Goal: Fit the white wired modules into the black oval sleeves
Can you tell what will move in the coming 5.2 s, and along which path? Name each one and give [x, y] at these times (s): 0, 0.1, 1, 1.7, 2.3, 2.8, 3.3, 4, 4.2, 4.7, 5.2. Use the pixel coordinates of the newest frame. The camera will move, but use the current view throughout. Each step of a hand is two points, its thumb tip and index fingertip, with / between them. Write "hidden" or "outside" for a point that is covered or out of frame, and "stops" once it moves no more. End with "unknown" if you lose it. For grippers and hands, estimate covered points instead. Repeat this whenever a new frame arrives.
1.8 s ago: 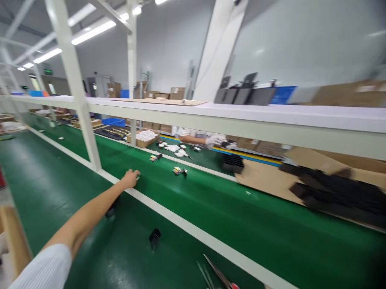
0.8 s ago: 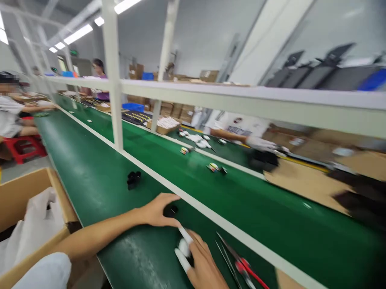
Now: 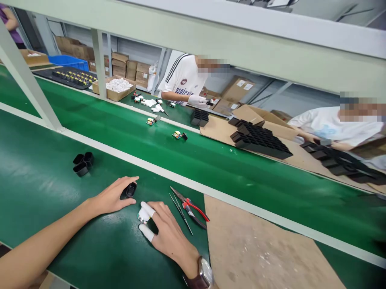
black oval sleeve: [129, 190] [129, 190] [134, 195] [139, 206] [142, 207] [141, 208] [142, 203] [136, 203] stops
white wired module: [144, 214] [144, 214] [150, 214] [157, 215] [165, 213] [155, 206] [154, 201] [137, 203] [134, 202] stops
metal tweezers: [181, 214] [181, 214] [181, 214] [181, 214] [181, 214] [181, 214] [166, 209] [148, 203] [146, 201] stops
left hand: [133, 199]/[139, 178] [132, 201]/[138, 178] [132, 203]/[139, 180] [136, 209]/[148, 189] [138, 210]/[151, 191] [138, 213]/[148, 192] [134, 210]/[145, 187] stops
right hand: [148, 223]/[141, 202] [146, 225]/[143, 200] [155, 216]/[152, 203] [154, 217]/[148, 207] [154, 218]/[150, 215] [155, 221]/[149, 220] [166, 209]/[165, 197] [160, 213]/[154, 214] [159, 211]/[153, 215] [159, 211]/[151, 213] [153, 207]/[149, 212]

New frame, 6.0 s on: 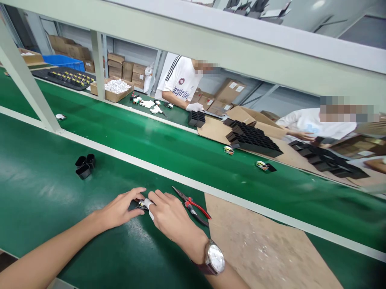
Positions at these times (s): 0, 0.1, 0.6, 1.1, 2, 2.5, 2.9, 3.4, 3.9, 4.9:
black oval sleeve: [142, 205] [142, 205] [147, 207] [150, 192] [175, 158] stops
black oval sleeve: [90, 161] [90, 161] [90, 161] [90, 161] [90, 161] [93, 157] [136, 188] [136, 189] [137, 195] [133, 190]
white wired module: [145, 204] [145, 204] [147, 205] [158, 187] [177, 156] stops
white wired module: [60, 117] [60, 117] [60, 117] [60, 117] [60, 117] [60, 117] [60, 117] [60, 117] [60, 117] [135, 203]
metal tweezers: [158, 203] [159, 203] [162, 204] [183, 207] stops
left hand: [141, 210]/[147, 190] [141, 210]/[147, 190] [142, 211]/[145, 214] [138, 183]/[135, 185] [147, 162]/[149, 147] [102, 161]/[101, 148] [145, 201]/[147, 177] [140, 202]/[140, 174] [140, 207]/[143, 180] [137, 193]/[142, 180]
right hand: [152, 206]/[152, 209] [153, 206]/[153, 210] [170, 208]/[163, 202] [163, 211]/[157, 205] [172, 215]/[161, 212] [171, 215]/[159, 208] [168, 214]/[158, 208] [166, 213]/[155, 203] [135, 159]/[133, 151] [157, 205]/[143, 192]

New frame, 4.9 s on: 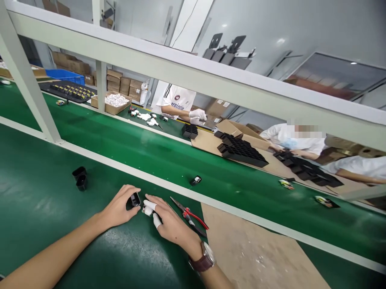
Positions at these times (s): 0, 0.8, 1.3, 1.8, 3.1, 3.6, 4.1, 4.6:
black oval sleeve: [133, 201] [147, 208] [148, 207] [151, 208] [170, 212] [166, 206] [169, 199] [159, 162]
white wired module: [147, 210] [186, 207] [183, 200] [185, 201] [189, 207] [180, 200] [168, 174] [163, 161]
left hand: [137, 204]/[142, 191] [140, 215]/[151, 198] [137, 216]/[149, 195] [140, 216]/[150, 197] [144, 218]/[149, 206] [145, 221]/[150, 221] [145, 194]/[139, 193] [145, 162]/[144, 155]
right hand: [157, 216]/[143, 202] [159, 223]/[158, 208] [159, 223]/[160, 206] [158, 223]/[158, 205] [155, 222]/[154, 212] [155, 224]/[151, 213] [158, 224]/[149, 217] [162, 232]/[151, 222]

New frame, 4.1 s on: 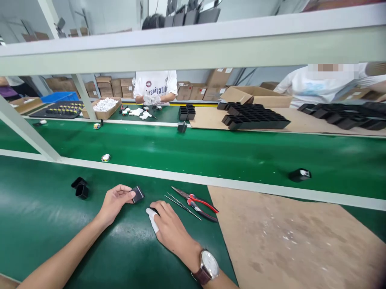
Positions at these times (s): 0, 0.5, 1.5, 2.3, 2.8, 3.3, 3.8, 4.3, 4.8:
black oval sleeve: [137, 194] [141, 157] [210, 177] stops
black oval sleeve: [82, 192] [82, 192] [79, 193] [135, 201] [135, 213] [139, 216] [139, 218] stops
white wired module: [141, 174] [143, 156] [210, 175] stops
white wired module: [106, 158] [106, 158] [124, 228] [141, 221] [144, 213] [145, 213] [144, 215] [151, 215] [147, 213]
left hand: [135, 192]/[132, 192] [137, 160]/[135, 153] [77, 200]/[76, 197] [136, 213]/[135, 186] [139, 225]/[136, 189] [141, 219]/[146, 203] [139, 220]/[148, 206] [142, 220]/[150, 207] [144, 226]/[150, 210]
right hand: [158, 220]/[148, 214] [164, 226]/[151, 218] [133, 231]/[131, 220] [156, 224]/[146, 215] [158, 219]/[151, 207] [156, 225]/[151, 206] [154, 225]/[147, 206] [155, 225]/[149, 206] [154, 227]/[149, 213]

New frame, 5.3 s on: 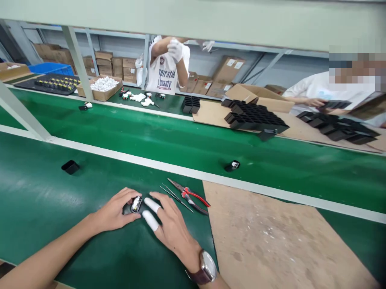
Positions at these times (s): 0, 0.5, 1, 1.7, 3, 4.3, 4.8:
black oval sleeve: [136, 205] [132, 205] [132, 206] [132, 206] [131, 208] hidden [128, 167]
white wired module: [137, 204] [135, 204] [134, 205] [135, 205] [135, 206] hidden [130, 164]
metal tweezers: [177, 197] [148, 203] [147, 201] [148, 201] [150, 201] hidden [167, 197]
left hand: [138, 213]/[144, 198] [140, 218]/[139, 199] [141, 220]/[139, 200] [134, 214]/[141, 187] [133, 214]/[141, 188] [135, 222]/[138, 210] [131, 168]/[129, 171]
right hand: [149, 210]/[146, 199] [158, 211]/[150, 208] [156, 211]/[149, 216] [153, 207]/[150, 213] [156, 206]/[153, 212] unknown

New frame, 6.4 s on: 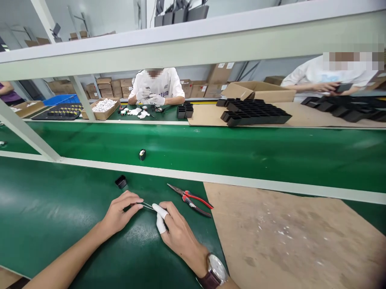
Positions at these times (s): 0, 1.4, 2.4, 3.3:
metal tweezers: [150, 207] [149, 210] [167, 197] [168, 196]
left hand: [140, 206]/[144, 201] [141, 209]/[142, 209] [116, 186]/[116, 188] [122, 188]/[123, 185]
right hand: [163, 216]/[153, 204] [161, 217]/[150, 204] [179, 210]/[166, 201] [178, 210]/[166, 201]

